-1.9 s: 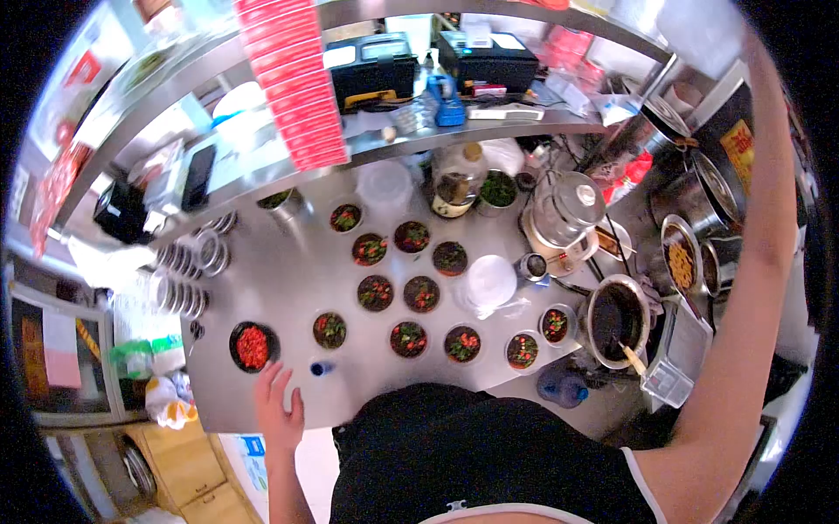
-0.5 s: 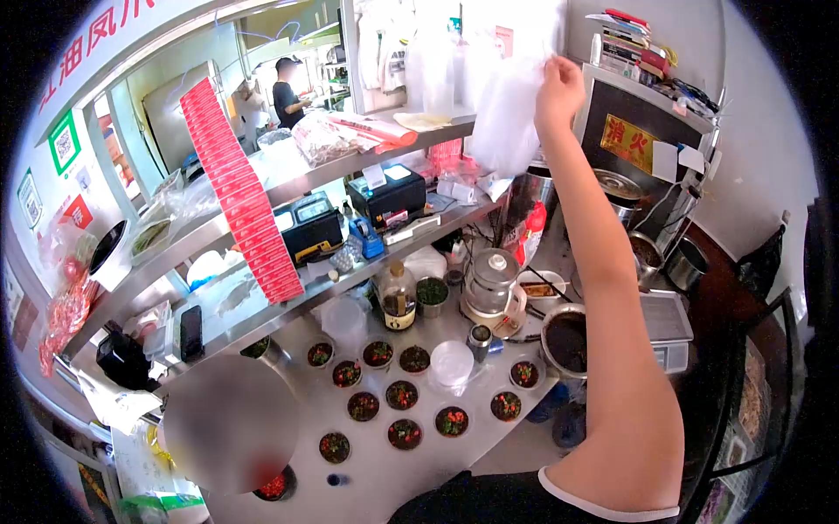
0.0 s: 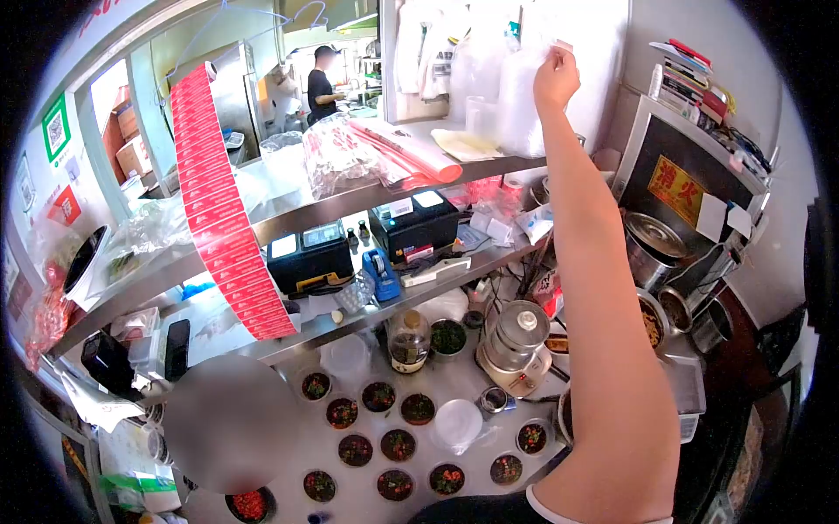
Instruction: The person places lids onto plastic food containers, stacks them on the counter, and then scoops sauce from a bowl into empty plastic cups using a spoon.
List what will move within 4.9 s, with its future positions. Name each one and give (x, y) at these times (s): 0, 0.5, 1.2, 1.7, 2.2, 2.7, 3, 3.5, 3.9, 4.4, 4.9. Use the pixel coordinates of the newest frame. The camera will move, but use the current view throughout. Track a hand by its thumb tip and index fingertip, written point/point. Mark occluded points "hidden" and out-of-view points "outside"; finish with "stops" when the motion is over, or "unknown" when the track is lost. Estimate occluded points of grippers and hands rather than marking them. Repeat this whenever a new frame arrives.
stack of clear plastic lids: (345, 356) (345, 356) (345, 356) (345, 356) (345, 356) (345, 356) (344, 359) (345, 364) (276, 443) (264, 501) outside

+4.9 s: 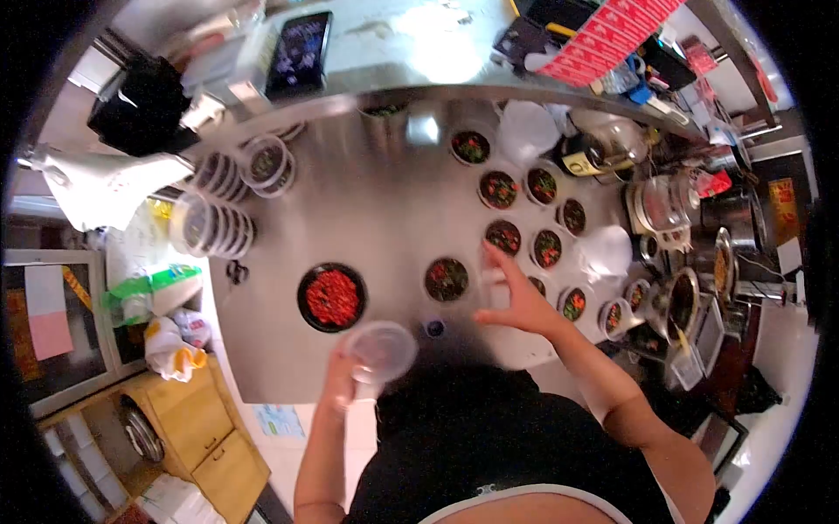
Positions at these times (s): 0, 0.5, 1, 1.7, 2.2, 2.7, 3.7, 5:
stack of clear plastic lids: (380, 351) (375, 370) (378, 372) (381, 370) (443, 374) (489, 366) (486, 340) (478, 300)
clear tub of chili sauce: (531, 290) (531, 290) (531, 290) (531, 290) (531, 290) (531, 290) (506, 305) (502, 319)
clear plastic lid: (488, 278) (445, 276) (433, 279) (440, 273) stops
clear plastic lid: hidden hidden hidden hidden hidden (514, 333) (507, 304) (497, 320)
left hand: (362, 359)/(368, 336) (376, 358)/(368, 339) (414, 274)/(411, 265) (393, 378)/(378, 344) (443, 379)/(426, 326) (501, 358)/(485, 324) (497, 335)/(485, 307) (483, 285)/(472, 269)
right hand: (479, 322)/(486, 249) (456, 310)/(431, 264) (436, 308)/(420, 264) (462, 325)/(476, 289) (447, 415)/(450, 339) (539, 333)/(541, 311) (501, 325)/(500, 298) (531, 286)/(527, 260)

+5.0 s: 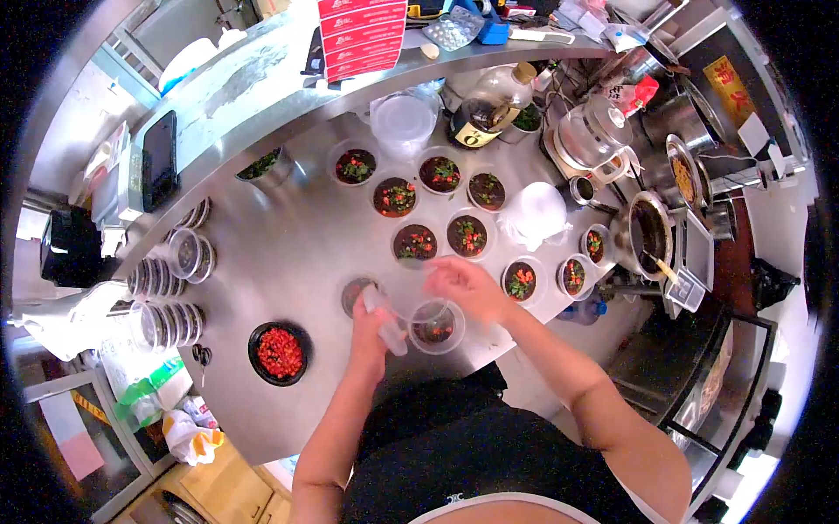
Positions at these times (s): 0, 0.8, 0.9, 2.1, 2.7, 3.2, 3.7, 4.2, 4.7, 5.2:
stack of clear plastic lids: (384, 321) (411, 281) (410, 297) (377, 325) (450, 362) (477, 309) (467, 287) (458, 297) (467, 273) (438, 318)
clear tub of chili sauce: (414, 245) (413, 242) (415, 258) (407, 270) stops
clear tub of chili sauce: (467, 234) (467, 234) (467, 234) (467, 234) (467, 234) (470, 236) (466, 242) (466, 260) (468, 244) (466, 240)
clear plastic lid: (416, 291) (414, 242) (416, 258) (407, 267) stops
clear plastic lid: hidden hidden hidden hidden hidden (496, 238) (483, 232) (479, 252) (477, 237) (471, 236)
left hand: (383, 306)/(378, 290) (415, 267)/(402, 260) (417, 283)/(399, 273) (368, 305)/(360, 293) (421, 323)/(440, 318) (477, 278)/(461, 276) (470, 263)/(449, 262) (460, 275)/(443, 271) (472, 262)/(453, 251) (427, 305)/(423, 289)
right hand: (436, 288)/(426, 263) (424, 224)/(421, 218) (430, 243)/(428, 235) (404, 303)/(387, 268) (472, 361)/(458, 309) (486, 277)/(488, 235) (485, 271)/(464, 226) (482, 286)/(460, 238) (468, 269)/(451, 233) (469, 271)/(447, 235)

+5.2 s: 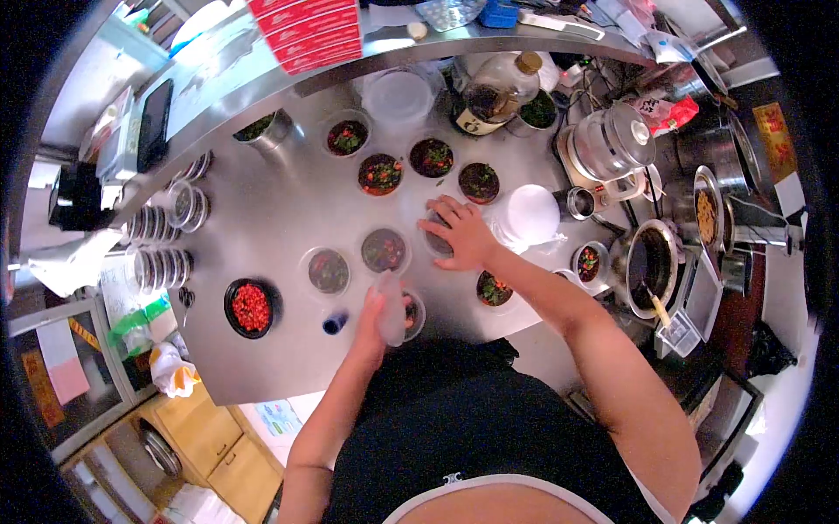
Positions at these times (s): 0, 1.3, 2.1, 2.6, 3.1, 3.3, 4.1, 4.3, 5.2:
stack of clear plastic lids: (389, 308) (347, 243) (358, 209) (324, 227) (321, 224) (321, 220) (342, 131) (345, 134) (303, 160)
clear tub of chili sauce: (380, 174) (380, 174) (379, 178) (355, 197) (353, 202) (353, 200) (363, 195) stops
clear tub of chili sauce: (346, 136) (346, 136) (346, 136) (346, 136) (346, 136) (346, 136) (347, 135) (350, 137) (305, 163)
clear plastic lid: hidden hidden (377, 176) (352, 194) (349, 199) (349, 197) (355, 190) stops
left hand: (378, 293)/(386, 274) (326, 236)/(346, 212) (357, 180)/(359, 185) (310, 194)/(336, 206) (300, 192)/(334, 203) (298, 190)/(333, 201) (316, 130)/(319, 129) (318, 118)/(320, 116) (317, 170)/(289, 132)
right hand: (439, 264)/(422, 223) (353, 281)/(347, 202) (392, 164)/(394, 162) (348, 208)/(338, 178) (345, 221)/(335, 183) (344, 221)/(330, 183) (361, 130)/(369, 120) (363, 134)/(370, 128) (311, 177)/(291, 130)

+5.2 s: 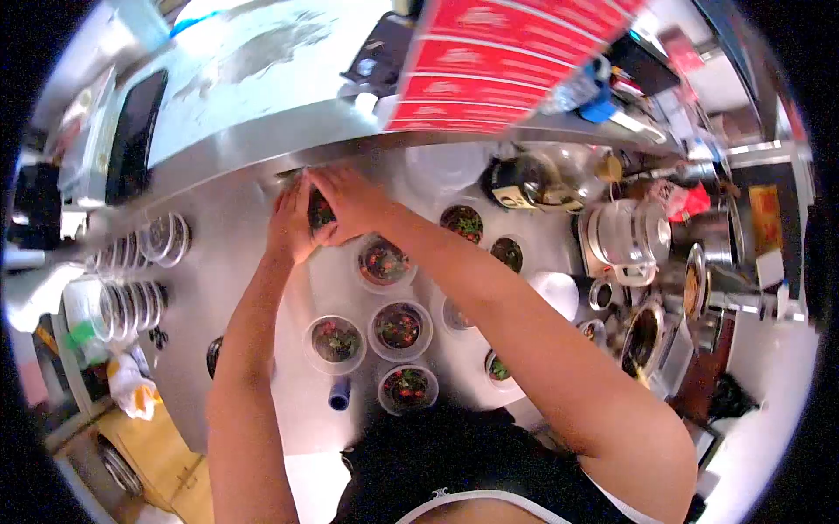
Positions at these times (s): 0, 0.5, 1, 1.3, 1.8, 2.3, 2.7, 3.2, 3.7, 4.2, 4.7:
stack of clear plastic lids: (319, 210) (384, 267) (403, 273) hidden hidden hidden hidden hidden hidden hidden hidden
clear tub of chili sauce: (336, 342) (336, 342) (348, 331) (416, 268) (380, 269) (386, 271) (386, 271) (397, 254) (298, 270) (256, 260) (220, 210)
clear tub of chili sauce: (399, 329) (399, 329) (399, 329) (399, 329) (399, 329) (399, 328) (431, 343) (410, 242) (290, 258) (232, 248) (197, 195)
clear tub of chili sauce: (456, 313) (456, 313) (456, 313) (462, 309) (405, 264) (396, 259) (396, 259) (404, 248) (296, 267) (247, 259) (208, 207)
clear tub of chili sauce: (385, 262) (385, 262) (385, 262) (385, 262) (367, 273) (376, 275) (376, 275) (384, 261) (303, 279) (275, 267) (241, 219)
clear tub of chili sauce: (319, 212) (383, 268) (400, 267) (400, 267) (371, 270) (379, 273) (379, 273) (389, 258) (300, 275) (267, 264) (232, 215)
clear plastic lid: (334, 343) (334, 343) (347, 330) (416, 267) hidden hidden hidden hidden hidden hidden hidden
clear plastic lid: (399, 329) (399, 329) (399, 329) (399, 329) (399, 329) (399, 327) (431, 339) (413, 237) (289, 255) (229, 244) (195, 192)
clear plastic lid: (456, 313) (456, 313) (456, 313) (462, 309) (405, 261) (397, 257) (397, 257) hidden hidden hidden hidden
left hand: (334, 223)/(305, 170) (330, 296)/(292, 256) (369, 343)/(330, 287) (419, 292)/(405, 223) (361, 276)/(351, 256) (348, 273)/(342, 254) (351, 271)/(352, 256) (345, 238)/(365, 228) (272, 285)/(285, 260) (215, 269)/(242, 232) (173, 214)/(203, 181)
right hand: (328, 235)/(310, 170) (386, 297)/(371, 239) (482, 331)/(498, 294) (465, 345)/(468, 294) (418, 315)/(411, 251) (427, 332)/(428, 311) (471, 340)/(461, 308) (463, 238)/(417, 231) (326, 268)/(323, 253) (382, 458)/(362, 416) (461, 429)/(460, 409)

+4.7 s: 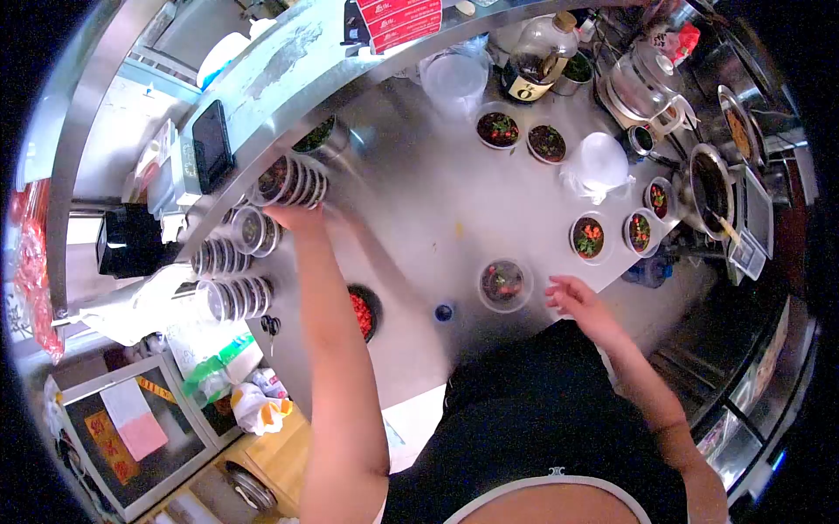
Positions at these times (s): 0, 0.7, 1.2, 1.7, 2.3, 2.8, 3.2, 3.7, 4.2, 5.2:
clear tub of chili sauce: (296, 182) (302, 146) (295, 147) stops
clear tub of chili sauce: (502, 283) (502, 283) (502, 283) (502, 283) (502, 283) (502, 283) (509, 278) (493, 236) (462, 237) (462, 237)
clear tub of chili sauce: (274, 179) (287, 139) hidden hidden hidden hidden hidden hidden hidden hidden
clear tub of chili sauce: (286, 181) (295, 142) (288, 145) stops
clear tub of chili sauce: (316, 187) (318, 152) (307, 150) stops
clear tub of chili sauce: (307, 185) (311, 149) (301, 148) stops
clear tub of chili sauce: (497, 128) (497, 128) (497, 128) (497, 128) (497, 128) (497, 128) (497, 128) (501, 129) (527, 210) (561, 200)
steel cup of chopped herbs: (320, 136) (320, 136) (320, 136) (349, 143) (321, 390) (329, 390) stops
clear plastic lid: (503, 284) (503, 284) (503, 284) (503, 284) (503, 284) (503, 284) (510, 277) (496, 235) (465, 235) (465, 235)
small stack of clear plastic lids: hidden hidden hidden (454, 78) (454, 78) (454, 78) (454, 78) (454, 78) (454, 78) (561, 286)
left hand: (258, 196)/(276, 167) (266, 155)/(286, 151) (300, 142)/(311, 145) (324, 175)/(329, 173) (325, 415)/(325, 407) (472, 353)/(461, 338) (531, 293)/(513, 253) (508, 251)/(479, 213) (476, 130)/(469, 111) (571, 269)/(572, 269)
right hand: (557, 295)/(552, 280) (534, 351)/(541, 329) (533, 350)/(541, 327) (545, 349)/(552, 325) (561, 240)/(562, 222) (603, 193)/(601, 184) (640, 182)/(638, 168) (507, 169)/(506, 155) (551, 248)/(543, 235) (591, 291)/(569, 239)

